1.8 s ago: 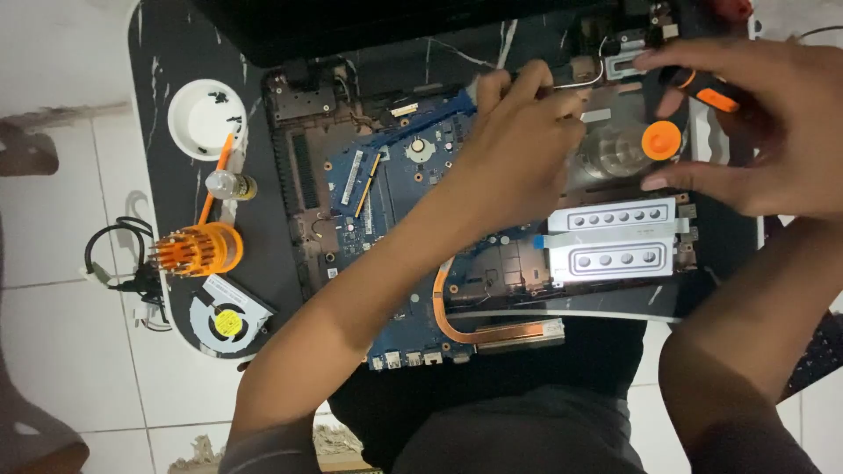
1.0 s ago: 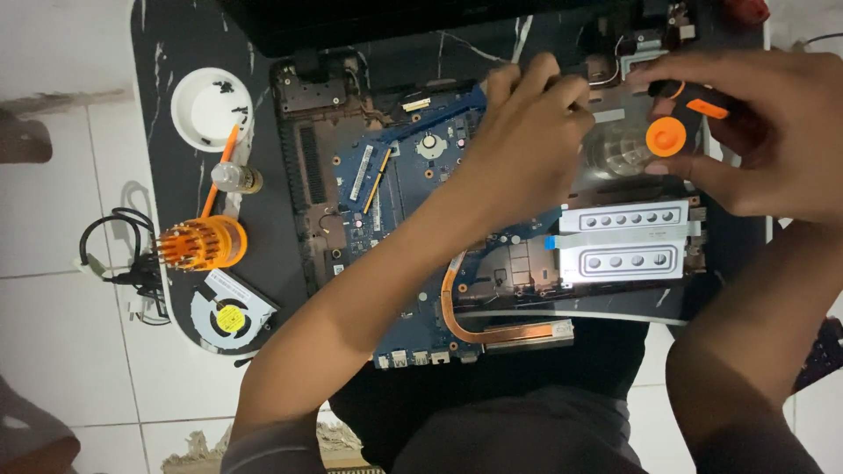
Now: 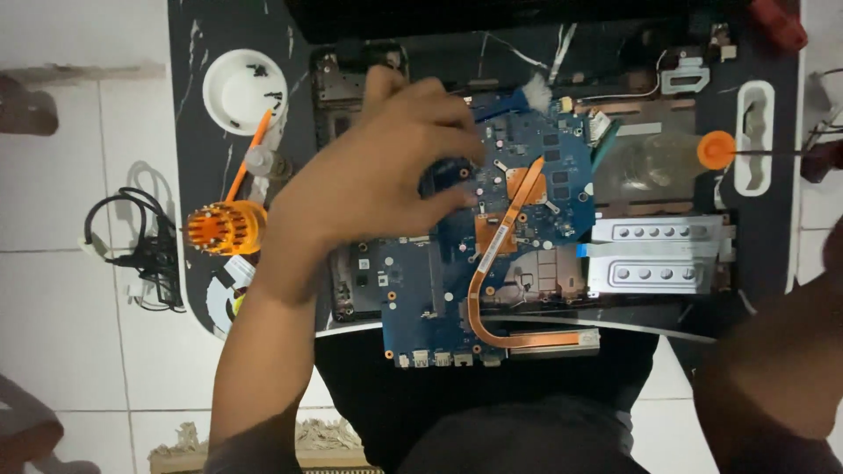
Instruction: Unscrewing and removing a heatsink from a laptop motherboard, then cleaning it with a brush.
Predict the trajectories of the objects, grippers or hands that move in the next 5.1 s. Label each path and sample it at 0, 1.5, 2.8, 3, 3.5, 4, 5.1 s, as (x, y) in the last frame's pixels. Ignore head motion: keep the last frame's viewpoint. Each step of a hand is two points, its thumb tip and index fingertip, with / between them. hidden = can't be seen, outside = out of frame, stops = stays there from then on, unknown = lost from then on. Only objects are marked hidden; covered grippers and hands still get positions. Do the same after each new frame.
black and orange screwdriver: (819, 155) (665, 114) (806, 103) (807, 103) (801, 104) (606, 134) (582, 112)
left hand: (459, 195)/(469, 171) (486, 192)/(484, 136) (620, 241)/(610, 123) (627, 242)/(603, 127) (547, 225)/(567, 121) (479, 217)/(479, 136) (503, 209)/(469, 131)
right hand: (831, 190)/(808, 172) (716, 114)/(706, 84) outside outside outside/(841, 74) (627, 110)/(630, 86) (566, 102)/(587, 70)

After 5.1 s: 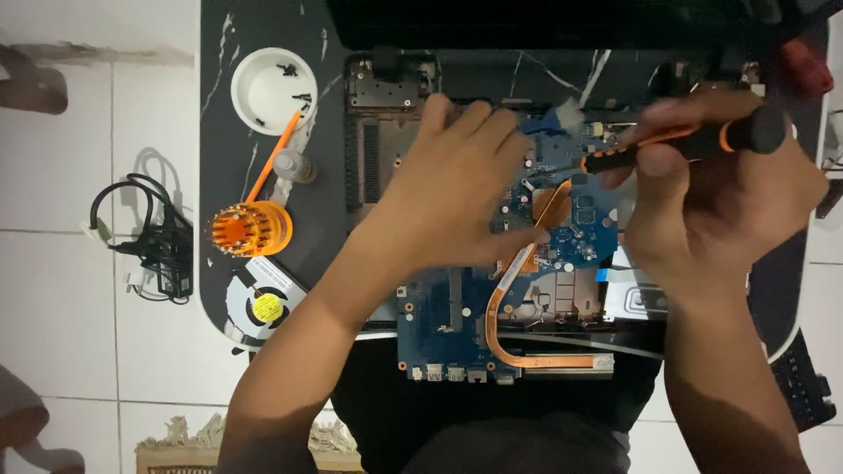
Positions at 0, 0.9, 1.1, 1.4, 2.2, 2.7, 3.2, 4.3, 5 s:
black and orange screwdriver: (652, 150) (628, 154) (622, 165) (611, 168) (596, 157) (591, 152) (586, 160) (584, 160) (618, 154)
left hand: (541, 232)/(517, 152) (482, 195)/(518, 164) (489, 184)/(518, 168) (482, 180)/(508, 172) (486, 175)/(513, 168) (477, 135)/(503, 116) (497, 140)/(491, 130) (490, 134)/(493, 130) (488, 169)/(525, 162)
right hand: (638, 139)/(661, 109) (599, 143)/(621, 101) (610, 151)/(616, 107) (611, 159)/(584, 155) (592, 165)/(615, 116) (548, 155)/(625, 106) (557, 150)/(607, 129) (592, 154)/(614, 117) (619, 143)/(675, 105)

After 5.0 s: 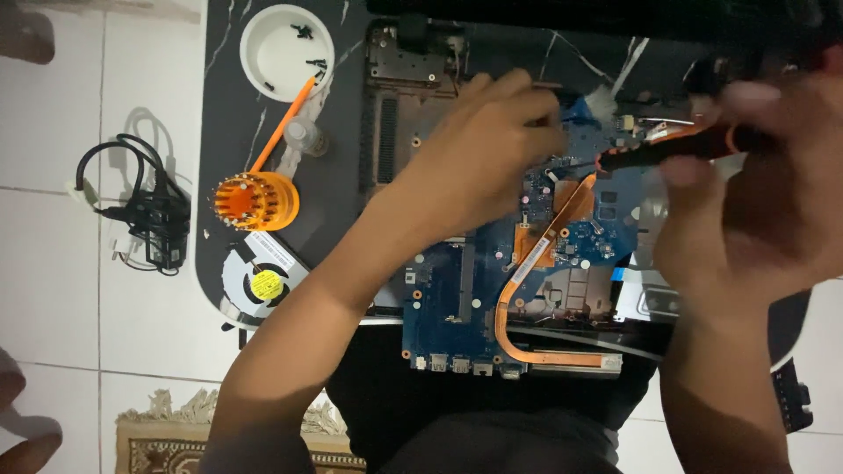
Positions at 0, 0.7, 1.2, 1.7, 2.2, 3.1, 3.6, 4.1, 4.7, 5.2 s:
left hand: (512, 156)/(553, 151) (539, 154)/(561, 153) (532, 155)/(554, 156) (517, 169)/(581, 155) (506, 166)/(554, 155) (503, 167)/(549, 157) (520, 169)/(542, 163) (505, 163)/(542, 157) (522, 168)/(542, 164) (510, 166)/(544, 160)
right hand: (666, 137)/(740, 100) (646, 153)/(776, 133) (649, 156)/(776, 112) (644, 146)/(776, 115) (678, 141)/(763, 103) (650, 172)/(771, 136) (704, 153)/(749, 129) (702, 168)/(745, 112) (714, 152)/(740, 109) (716, 159)/(742, 116)

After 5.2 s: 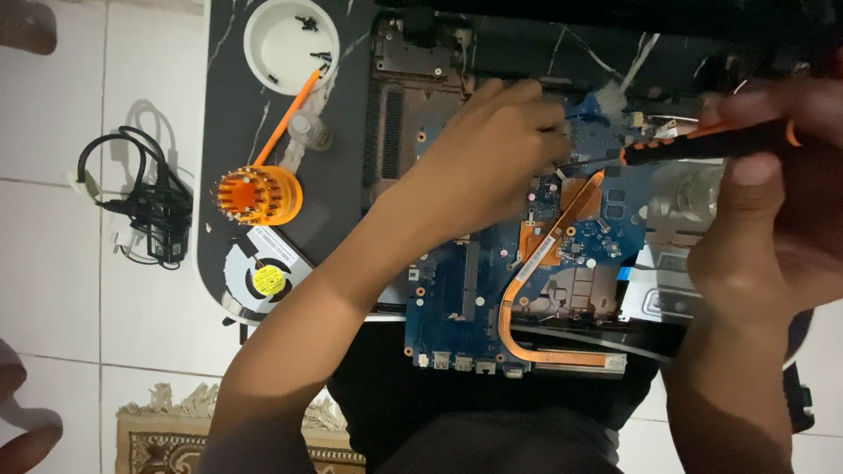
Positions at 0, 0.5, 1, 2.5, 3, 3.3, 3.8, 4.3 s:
black and orange screwdriver: (692, 146) (689, 147) (677, 156) (697, 154) (721, 148) hidden hidden hidden
left hand: (520, 162)/(555, 156) (521, 158)/(553, 157) (527, 168)/(552, 160) (533, 168)/(549, 164) (543, 165)/(550, 168) (593, 193)/(595, 193) (675, 199)/(683, 188) (665, 167)/(666, 175)
right hand: (737, 158)/(766, 114) (734, 161)/(757, 110) (706, 160)/(758, 151) (747, 156)/(755, 118) (793, 177)/(812, 148) unknown

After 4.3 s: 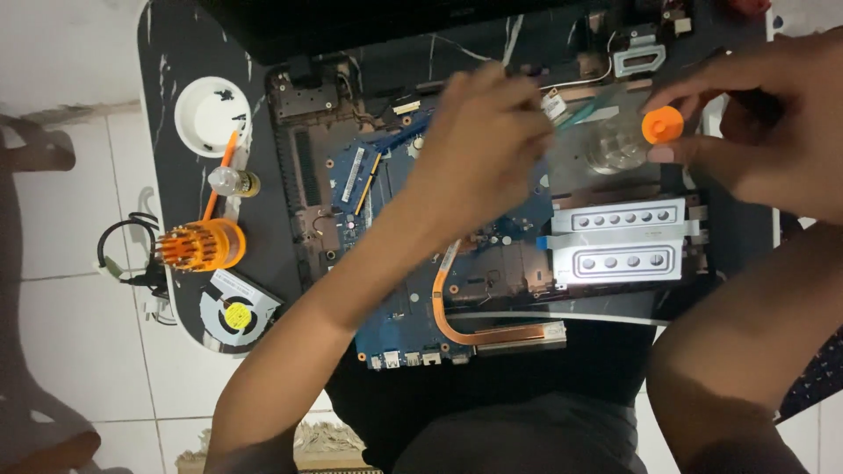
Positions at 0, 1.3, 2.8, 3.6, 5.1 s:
black and orange screwdriver: hidden hidden (599, 145) (556, 192) (563, 226)
left hand: (535, 139)/(540, 146) (418, 146)/(426, 134) (433, 182)/(461, 159) (427, 168)/(431, 169) (440, 176)/(438, 172)
right hand: (677, 152)/(655, 110) (675, 163)/(654, 111) (629, 129)/(605, 50) (568, 200)/(573, 140) (574, 258)/(589, 222)

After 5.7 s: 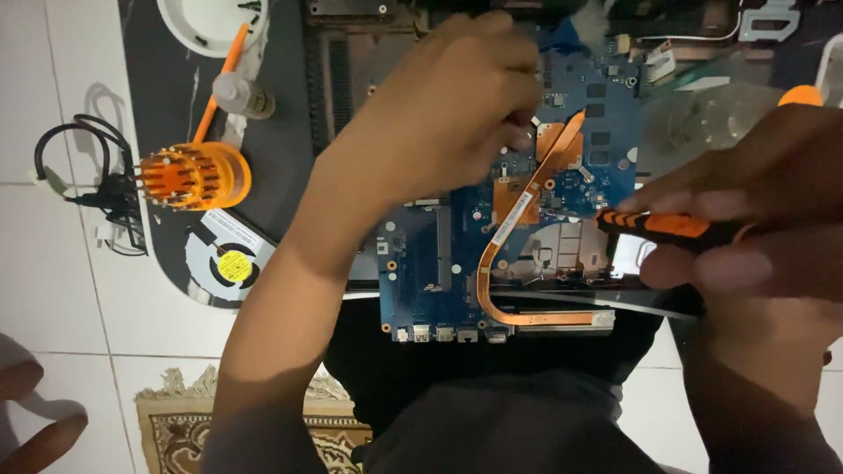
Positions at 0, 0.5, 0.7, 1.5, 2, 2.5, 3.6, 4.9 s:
black and orange screwdriver: (665, 228) (659, 243) (658, 243) (665, 236) (662, 234) (678, 231) (671, 224) hidden
left hand: (516, 131)/(508, 120) (517, 135)/(508, 118) (514, 132)/(511, 116) (521, 148)/(513, 142) (536, 160)/(528, 159) (520, 194)/(534, 202) (525, 212)/(529, 208) (584, 184)/(580, 184)
right hand: (684, 294)/(714, 264) (637, 327)/(695, 304) (733, 286)/(750, 285) (742, 315)/(765, 291) (767, 272)/(737, 241) (727, 249)/(715, 239) (766, 235)/(744, 205) unknown

